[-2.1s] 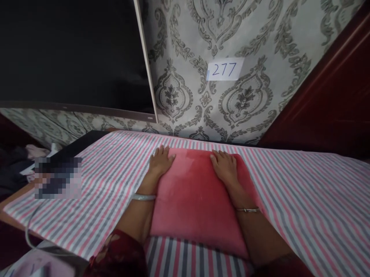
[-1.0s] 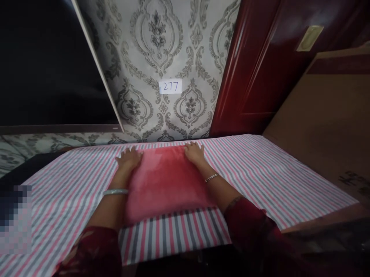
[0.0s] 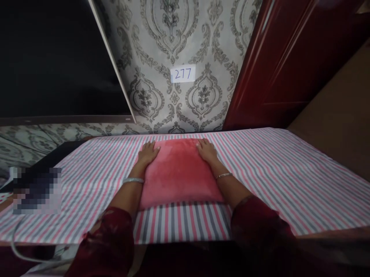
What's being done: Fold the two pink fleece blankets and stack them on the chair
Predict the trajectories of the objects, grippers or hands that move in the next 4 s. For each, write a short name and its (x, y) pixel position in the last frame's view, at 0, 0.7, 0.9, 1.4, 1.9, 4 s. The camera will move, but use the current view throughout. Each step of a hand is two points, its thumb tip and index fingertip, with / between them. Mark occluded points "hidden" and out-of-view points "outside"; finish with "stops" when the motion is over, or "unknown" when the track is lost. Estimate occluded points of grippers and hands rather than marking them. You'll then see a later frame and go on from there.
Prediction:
left hand: (158, 146)/(153, 141) (158, 173)/(156, 160) (154, 176)/(153, 162) (139, 202)/(147, 182) (137, 205)/(132, 186) unknown
right hand: (198, 143)/(199, 139) (199, 170)/(198, 158) (203, 173)/(201, 162) (227, 195)/(216, 174) (231, 194)/(228, 177) (227, 182)/(226, 183)

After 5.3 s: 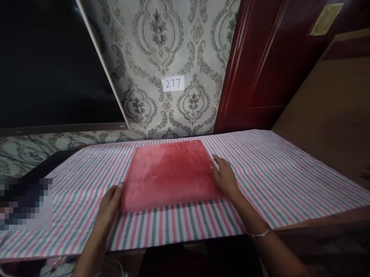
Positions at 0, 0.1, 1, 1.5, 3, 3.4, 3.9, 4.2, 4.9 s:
left hand: (125, 181)/(126, 185) (124, 179)/(122, 176) (165, 179)/(160, 165) (165, 178)/(160, 165) (139, 179)/(138, 171) (127, 209)/(124, 213) (125, 212)/(121, 218) (122, 212)/(119, 218) (127, 205)/(128, 205)
right hand: (210, 166)/(209, 156) (203, 163)/(200, 153) (191, 171)/(188, 169) (196, 164)/(196, 167) (184, 171)/(184, 160) stops

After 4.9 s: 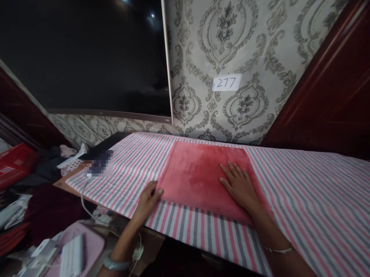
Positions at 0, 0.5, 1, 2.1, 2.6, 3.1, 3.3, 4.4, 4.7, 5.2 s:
left hand: (163, 188)/(164, 189) (168, 170)/(165, 167) (168, 168)/(168, 167) (196, 148)/(191, 147) (191, 145)/(186, 143) unknown

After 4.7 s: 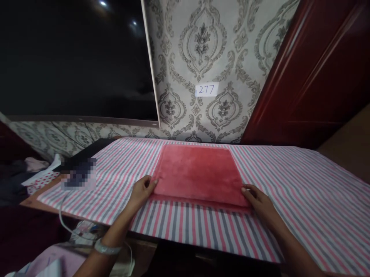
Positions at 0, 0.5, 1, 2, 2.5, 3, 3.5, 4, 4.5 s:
left hand: (159, 180)/(153, 187) (159, 180)/(159, 176) (157, 178)/(155, 175) (165, 147)/(162, 146) (169, 142)/(166, 141) (169, 142)/(166, 141) (187, 180)/(185, 163) (188, 180)/(185, 163) (202, 189)/(203, 171)
right hand: (241, 189)/(240, 190) (240, 189)/(238, 187) (241, 192)/(238, 192) (229, 156)/(228, 156) (225, 151)/(223, 150) (226, 150)/(225, 149) (208, 179)/(211, 165) (209, 179)/(212, 165) (225, 182)/(220, 177)

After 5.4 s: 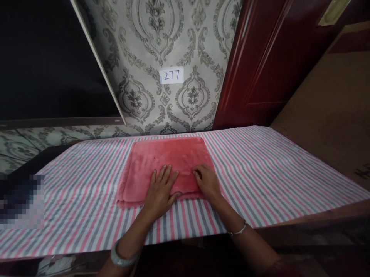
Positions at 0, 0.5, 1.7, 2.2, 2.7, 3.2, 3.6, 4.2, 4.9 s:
folded pink fleece blanket: (169, 167) (169, 167) (170, 167) (168, 168) (165, 187) (164, 188) (139, 163) (141, 171) (139, 173)
right hand: (196, 171)/(191, 172) (232, 171)/(226, 177) (215, 169)/(212, 168) (204, 163)/(210, 154) (206, 183)/(208, 167) (196, 167)/(200, 152) (174, 147)/(177, 134) (174, 153)/(176, 145) (173, 160)/(173, 144)

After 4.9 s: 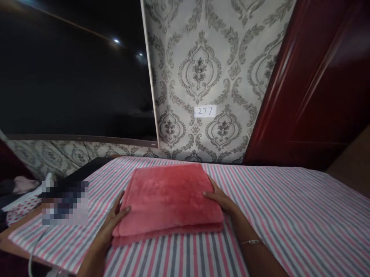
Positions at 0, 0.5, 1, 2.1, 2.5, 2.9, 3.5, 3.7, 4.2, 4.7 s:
folded pink fleece blanket: (168, 199) (171, 198) (174, 199) (171, 212) (174, 222) (176, 219) stops
left hand: (130, 203)/(124, 191) (132, 202)/(121, 191) (132, 204)/(125, 193) (127, 208)/(123, 187) (137, 200)/(128, 182) (166, 187)/(160, 175) (166, 191)/(159, 179) (166, 191)/(159, 178) (149, 202)/(142, 185) unknown
right hand: (205, 193)/(203, 173) (206, 193)/(203, 175) (206, 192)/(206, 177) (215, 206)/(216, 180) (217, 205)/(221, 184) (188, 187)/(193, 176) (189, 191)/(195, 181) (189, 190)/(194, 179) (213, 212)/(216, 195) (221, 225)/(229, 206)

